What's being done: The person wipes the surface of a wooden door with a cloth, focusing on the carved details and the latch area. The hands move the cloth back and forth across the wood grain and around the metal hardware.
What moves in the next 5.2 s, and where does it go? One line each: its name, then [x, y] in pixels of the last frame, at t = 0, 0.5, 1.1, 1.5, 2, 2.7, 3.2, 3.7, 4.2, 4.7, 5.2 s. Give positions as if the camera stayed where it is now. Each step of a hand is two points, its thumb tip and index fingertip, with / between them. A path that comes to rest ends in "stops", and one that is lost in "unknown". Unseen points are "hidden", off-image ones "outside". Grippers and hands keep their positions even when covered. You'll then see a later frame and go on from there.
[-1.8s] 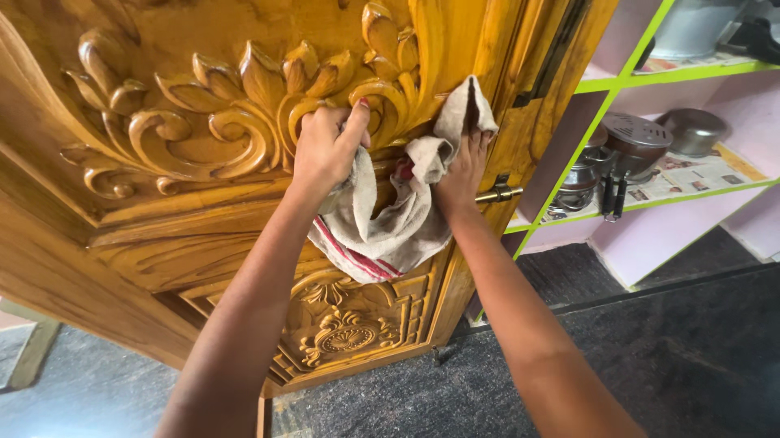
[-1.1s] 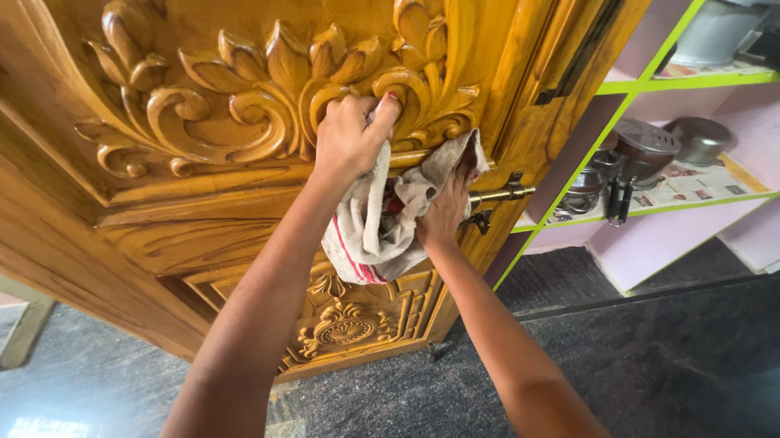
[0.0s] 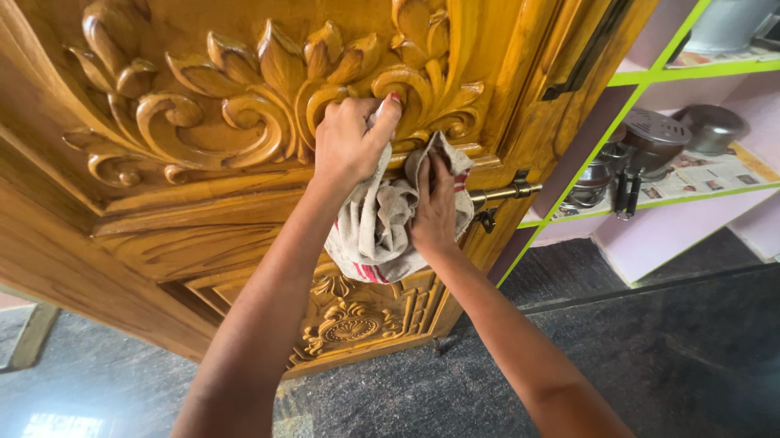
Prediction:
beige cloth with red stripes: [386, 221] [367, 234] [406, 229] [382, 223] [390, 222] [405, 224] [400, 235] [384, 248] [342, 242] [363, 254] [382, 254]
left hand: [396, 100]/[382, 130] [400, 104]/[382, 129] [403, 103]/[385, 129] [402, 105]/[383, 131] [402, 103]/[385, 127] [400, 104]/[383, 129] [394, 110]/[379, 138] [333, 140]/[344, 174] [330, 146]/[338, 176] stops
right hand: [425, 200]/[422, 161] [390, 218]/[376, 190] [448, 196]/[452, 168] [377, 185]/[419, 149] [410, 194]/[398, 171] [440, 175]/[454, 141] [425, 197]/[421, 174] [448, 219]/[422, 166] [364, 213]/[350, 179] [421, 211]/[410, 168] [433, 203]/[457, 170]

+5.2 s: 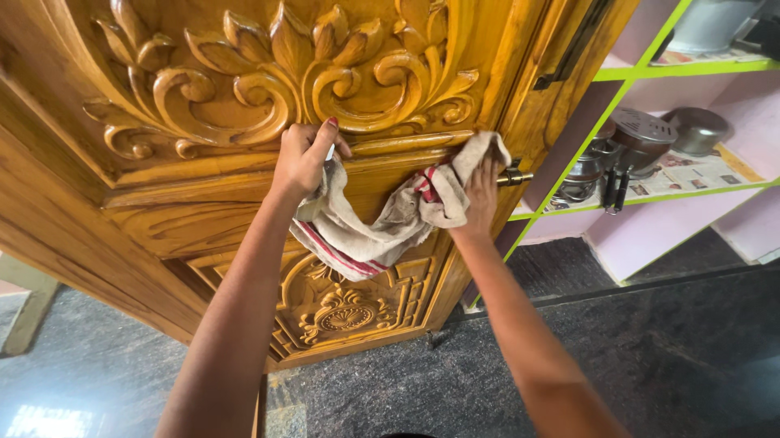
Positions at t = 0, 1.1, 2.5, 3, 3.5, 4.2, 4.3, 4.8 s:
beige cloth with red stripes: [383, 229] [391, 230] [389, 237] [412, 232] [420, 223] [418, 223] [413, 227] [403, 232]
left hand: [334, 120]/[344, 151] [339, 119]/[348, 150] [341, 119]/[347, 151] [395, 156]/[399, 179] [401, 153]/[402, 174] [396, 154]/[399, 179] [386, 148]/[390, 176] [378, 154]/[379, 180]
right hand: [432, 183]/[456, 152] [473, 187]/[491, 151] [462, 187]/[481, 155] [469, 210]/[475, 183] [475, 209]/[476, 187] [474, 205]/[480, 158] [474, 207]/[487, 154] [456, 194]/[452, 161]

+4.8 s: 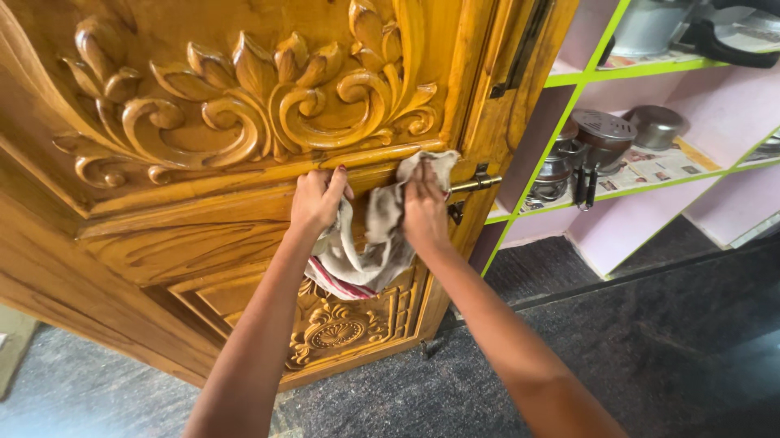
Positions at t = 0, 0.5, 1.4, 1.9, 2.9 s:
beige cloth with red stripes: [375, 241] [350, 241] [364, 235] [350, 244] [357, 245]
left hand: [344, 167]/[348, 192] [346, 169]/[339, 185] [342, 163]/[347, 186] [345, 165]/[338, 185] [354, 153]/[352, 177]
right hand: [426, 201]/[419, 169] [377, 206]/[354, 182] [418, 199]/[396, 163] [368, 212]/[355, 173] [371, 198]/[365, 179]

